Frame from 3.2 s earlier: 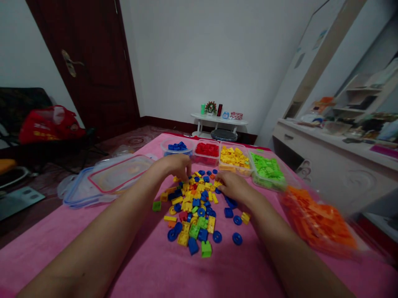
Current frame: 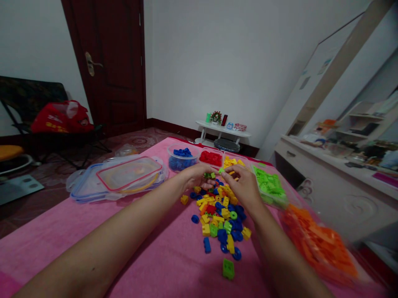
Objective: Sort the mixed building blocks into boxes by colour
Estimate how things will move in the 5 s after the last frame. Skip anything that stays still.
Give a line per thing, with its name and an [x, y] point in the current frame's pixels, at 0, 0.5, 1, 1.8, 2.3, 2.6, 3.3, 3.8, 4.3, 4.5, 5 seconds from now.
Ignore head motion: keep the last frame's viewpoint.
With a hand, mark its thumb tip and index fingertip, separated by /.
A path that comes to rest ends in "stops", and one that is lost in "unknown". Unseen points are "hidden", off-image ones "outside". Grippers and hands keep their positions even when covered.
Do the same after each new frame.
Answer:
handful of yellow blocks: hidden hidden hidden hidden hidden [214, 179] [218, 189] hidden hidden hidden hidden
right hand: [223, 174]/[223, 175] [288, 147]/[282, 148] [366, 146]/[355, 150] [236, 203]/[233, 197] [233, 200]/[221, 196] [229, 203]/[223, 200] [243, 167]/[241, 163] [275, 159]/[270, 159] [239, 193]/[232, 184] [231, 195]/[221, 186] [242, 224]/[235, 215]

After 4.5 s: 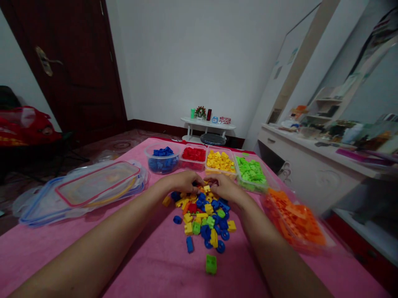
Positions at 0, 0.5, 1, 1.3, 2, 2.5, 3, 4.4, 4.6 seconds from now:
handful of green blocks: hidden hidden hidden [220, 183] [216, 180] hidden hidden [211, 166] [208, 186]
left hand: [198, 193]/[206, 190] [189, 238]/[199, 224] [214, 219]/[213, 212] [259, 293]/[267, 272] [206, 195]/[213, 196] [188, 180]/[193, 177] [181, 196]/[192, 190] [204, 170]/[207, 170] [192, 196]/[197, 192]
right hand: [213, 188]/[204, 181] [223, 216]/[217, 208] [225, 191]/[218, 188] [224, 182]/[219, 181] [221, 179]/[214, 178] [198, 210]/[193, 214] [190, 218]/[185, 217] [213, 165]/[211, 166] [211, 171]/[210, 169]

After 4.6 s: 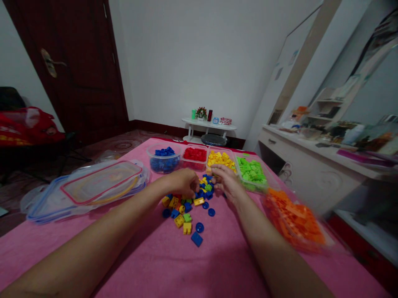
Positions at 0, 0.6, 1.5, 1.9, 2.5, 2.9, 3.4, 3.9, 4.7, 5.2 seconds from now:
handful of green blocks: [210, 185] [213, 177] hidden hidden hidden hidden hidden hidden hidden hidden
handful of blue blocks: hidden hidden hidden hidden hidden [200, 175] [194, 160] hidden hidden hidden
left hand: [194, 195]/[198, 192] [194, 182]/[202, 174] [207, 173]/[211, 168] [201, 182]/[204, 180] [191, 199]/[199, 197] [204, 171]/[206, 174] [195, 150]/[195, 155] [177, 142]/[177, 144] [192, 186]/[198, 182] [180, 167]/[181, 172]

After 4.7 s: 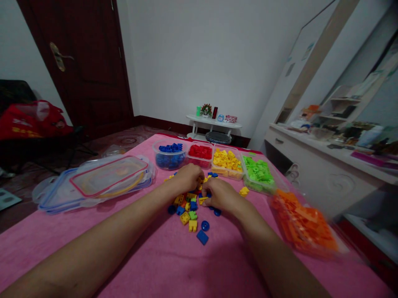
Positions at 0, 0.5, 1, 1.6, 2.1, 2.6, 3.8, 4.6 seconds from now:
chunky yellow block: [244, 191] [243, 192] [234, 186] [218, 176] hidden hidden hidden hidden
left hand: [197, 184]/[204, 180] [186, 164]/[187, 169] [186, 186]/[184, 183] [208, 169]/[214, 173] [209, 162]/[221, 178] [211, 165]/[221, 176] [207, 169]/[210, 168] [190, 181]/[192, 179]
right hand: [204, 205]/[205, 198] [245, 185]/[242, 181] [244, 195]/[236, 191] [214, 168]/[216, 170] [219, 162]/[219, 163] [218, 162]/[220, 162] [219, 178]/[217, 175] [209, 197]/[203, 196]

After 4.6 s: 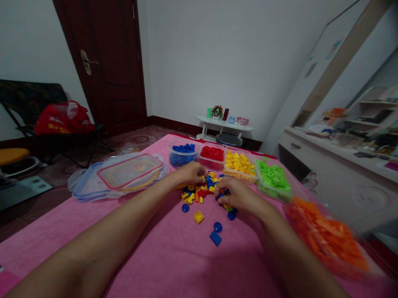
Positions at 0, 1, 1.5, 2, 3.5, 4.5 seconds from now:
flat green block: hidden [215, 202] [216, 200] [224, 177] hidden hidden
left hand: [203, 181]/[205, 179] [222, 182]/[218, 187] [215, 165]/[217, 172] [220, 164]/[225, 179] [232, 192]/[226, 198] [214, 183]/[217, 178]
right hand: [222, 199]/[216, 197] [227, 205]/[228, 202] [219, 201]/[218, 200] [221, 179]/[219, 174] [252, 175]/[255, 168] [229, 193]/[225, 191]

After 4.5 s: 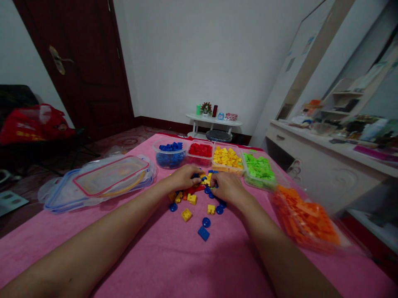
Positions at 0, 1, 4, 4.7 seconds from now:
left hand: [201, 179]/[205, 174] [188, 181]/[194, 177] [195, 175]/[203, 175] [194, 174]/[203, 175]
right hand: [216, 188]/[213, 186] [224, 164]/[221, 166] [237, 162]/[236, 159] [246, 156]/[246, 158]

